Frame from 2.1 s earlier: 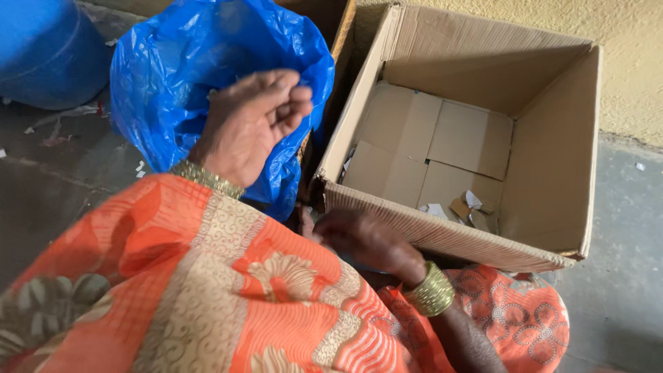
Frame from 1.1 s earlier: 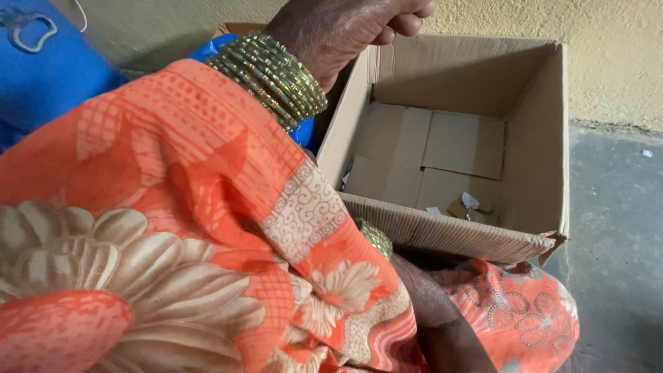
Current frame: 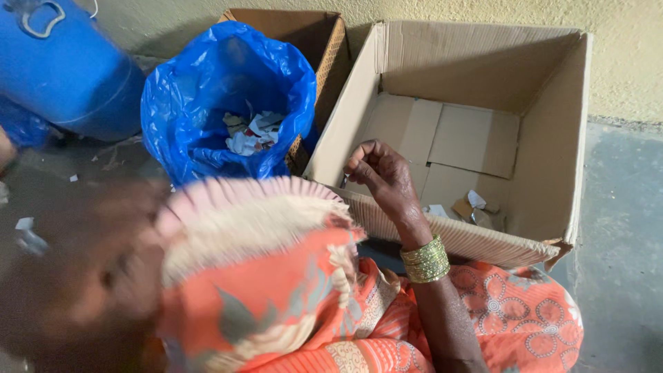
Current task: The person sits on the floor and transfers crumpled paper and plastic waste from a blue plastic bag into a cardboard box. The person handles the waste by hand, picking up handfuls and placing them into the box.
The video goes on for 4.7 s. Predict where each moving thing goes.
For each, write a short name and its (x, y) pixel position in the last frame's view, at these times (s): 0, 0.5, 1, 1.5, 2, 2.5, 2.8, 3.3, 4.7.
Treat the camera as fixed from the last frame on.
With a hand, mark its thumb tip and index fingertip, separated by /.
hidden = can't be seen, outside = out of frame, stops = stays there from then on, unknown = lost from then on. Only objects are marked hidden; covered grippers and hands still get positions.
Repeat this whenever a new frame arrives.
handful of paper and cardboard scraps: (476, 209) (476, 209) (476, 209) (476, 209) (476, 209) (454, 210) (453, 219) (459, 223) (315, 142)
left hand: (159, 242)/(150, 229) (223, 81)/(213, 82) (310, 122)/(308, 112) (278, 190)/(286, 185) (239, 226)/(250, 220) (251, 205)/(260, 203) (265, 204)/(271, 207) (284, 186)/(290, 190) (300, 147)/(299, 128)
right hand: (353, 161)/(355, 163) (359, 162)/(360, 161) (426, 119)/(429, 118) (449, 153)/(461, 146) (472, 192)/(472, 188) (443, 232)/(452, 202) (449, 230)/(452, 217) (464, 232)/(460, 227) (330, 162)/(325, 157)

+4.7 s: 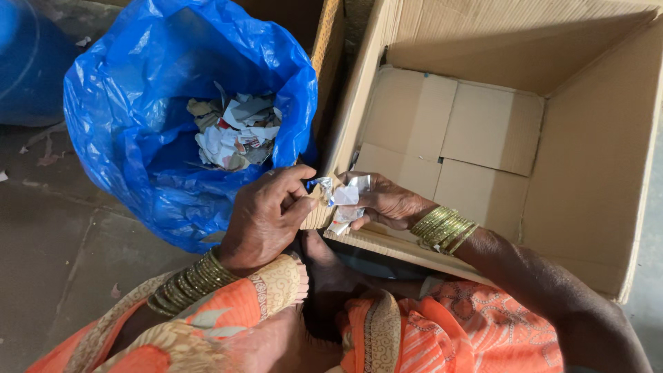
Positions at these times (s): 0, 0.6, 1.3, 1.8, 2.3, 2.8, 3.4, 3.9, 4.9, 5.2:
handful of paper and cardboard scraps: (337, 202) (345, 202) (346, 209) (354, 202) (352, 203) (348, 203) (338, 209) (338, 209) (345, 189) (340, 193)
left hand: (312, 200)/(310, 173) (314, 198)/(329, 177) (277, 157)/(264, 134) (223, 148)/(216, 117) (327, 221)/(341, 207) (321, 222)/(330, 214) (262, 153)/(255, 134) (296, 197)/(307, 190) (241, 142)/(237, 121) (323, 216)/(338, 192)
right hand: (346, 199)/(336, 183) (352, 198)/(337, 184) (351, 197)/(335, 197) (352, 197)/(335, 189) (350, 197)/(336, 183) (348, 197)/(333, 187) (346, 194)/(330, 189) (345, 189)/(329, 189) (357, 163)/(326, 180) (374, 152)/(318, 183)

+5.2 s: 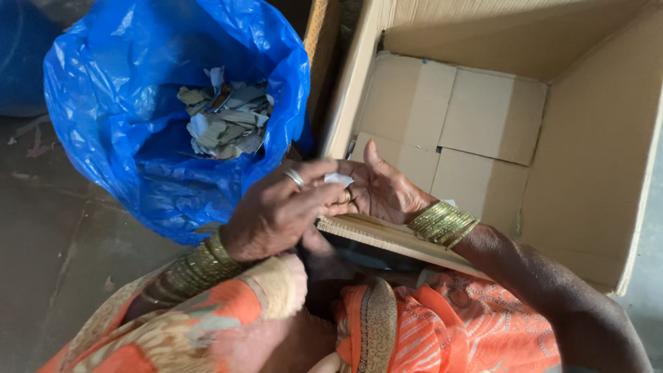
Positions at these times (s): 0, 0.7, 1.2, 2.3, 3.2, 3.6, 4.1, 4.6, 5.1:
handful of paper and cardboard scraps: (338, 180) (244, 114) stops
white paper scrap: hidden hidden (437, 212) (361, 198) (245, 137) stops
tan cardboard piece: hidden hidden hidden hidden (423, 235) (404, 218) (371, 189) (360, 191) (379, 165)
crumpled white paper scrap: hidden hidden hidden hidden hidden hidden (368, 214) (352, 210) (216, 78)
left hand: (318, 208)/(332, 184) (280, 152)/(295, 143) (243, 146)/(235, 130) (327, 229)/(346, 194) (198, 171)/(178, 142) (198, 187)/(182, 160) (286, 224)/(305, 196) (330, 254)/(350, 210) (257, 151)/(233, 102)
right hand: (372, 139)/(313, 172) (401, 124)/(349, 149) (431, 226)/(448, 189) (370, 184)/(366, 182) (429, 247)/(425, 213) (406, 220)/(400, 213) (374, 189)/(369, 182) (367, 191)/(363, 182) (390, 160)/(385, 156)

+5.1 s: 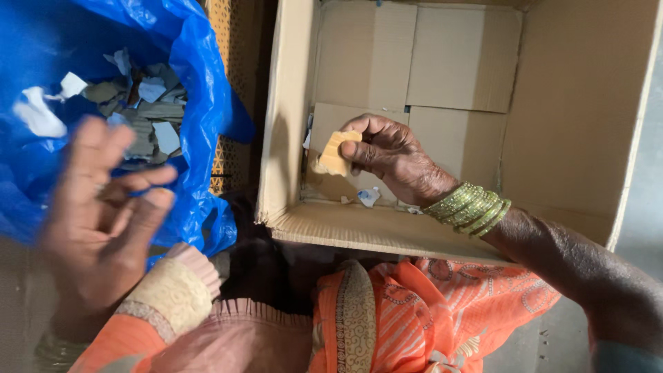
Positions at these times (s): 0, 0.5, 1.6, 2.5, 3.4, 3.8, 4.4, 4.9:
tan cardboard piece: (338, 152) (254, 143) (146, 133) stops
bunch of crumpled paper and cardboard bits: (369, 196) (369, 196) (369, 196) (369, 196) (389, 206) (390, 206) (394, 206) (397, 206)
left hand: (156, 200)/(97, 133) (261, 217)/(256, 165) (153, 182)/(119, 147) (157, 186)/(135, 157) (158, 184)/(144, 167) stops
right hand: (350, 147)/(343, 140) (355, 173)/(348, 165) (393, 199)/(374, 180) (390, 182)/(375, 172) (384, 210)/(388, 206) (389, 210)/(392, 207) (389, 207)/(379, 200) (391, 210)/(393, 206)

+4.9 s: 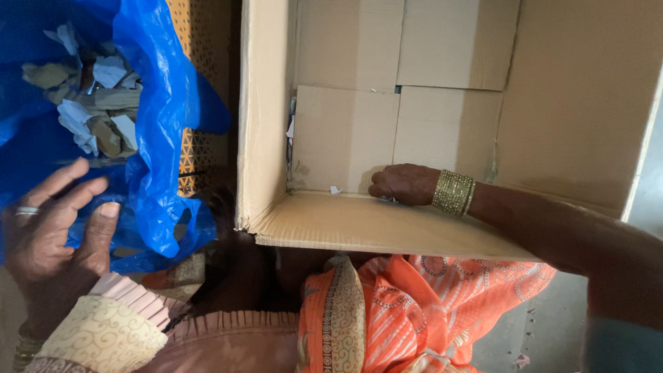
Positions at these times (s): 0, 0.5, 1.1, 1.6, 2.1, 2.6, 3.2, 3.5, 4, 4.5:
bunch of crumpled paper and cardboard bits: (388, 198) (381, 191) (371, 160) (371, 151) (329, 154) (318, 184) (307, 200) (312, 194) (313, 200) (322, 190)
left hand: (116, 207)/(100, 192) (111, 212)/(95, 196) (114, 207)/(98, 192) (108, 209)/(92, 193) (152, 236)/(146, 199) (243, 261)/(239, 199) (277, 275)/(292, 217) (266, 267)/(271, 204) (267, 271)/(277, 212) (142, 200)/(70, 144)
right hand: (383, 200)/(385, 196) (369, 184)/(371, 185) (372, 154)/(366, 149) (371, 157)/(370, 145) (328, 152)/(326, 143) (308, 191)/(307, 178) (300, 214)/(296, 193) (310, 201)/(306, 185) (309, 217)/(301, 201) (308, 208)/(303, 188)

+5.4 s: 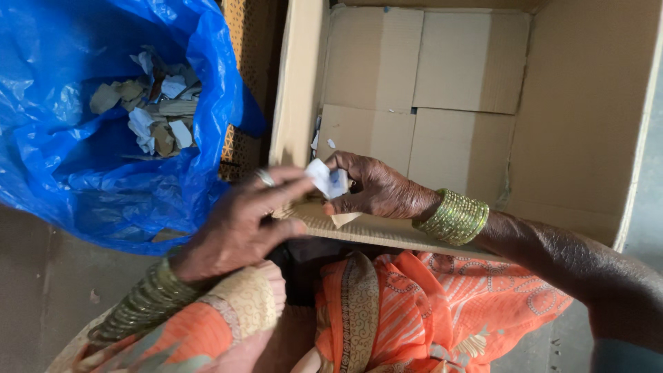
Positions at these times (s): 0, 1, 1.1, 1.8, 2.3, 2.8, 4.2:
bunch of crumpled paper and cardboard bits: (334, 188) (341, 202) (347, 207) (354, 194) (206, 77) hidden hidden
left hand: (305, 229)/(316, 180) (314, 222)/(322, 176) (292, 194)/(292, 148) (317, 244)/(339, 206) (231, 163)/(193, 112) (262, 202)/(253, 154) (271, 206)/(267, 167)
right hand: (326, 213)/(322, 185) (326, 211)/(315, 174) (328, 204)/(316, 160) (344, 175)/(333, 157) (352, 141)/(341, 138) (356, 164)/(353, 150) (342, 64)/(344, 67)

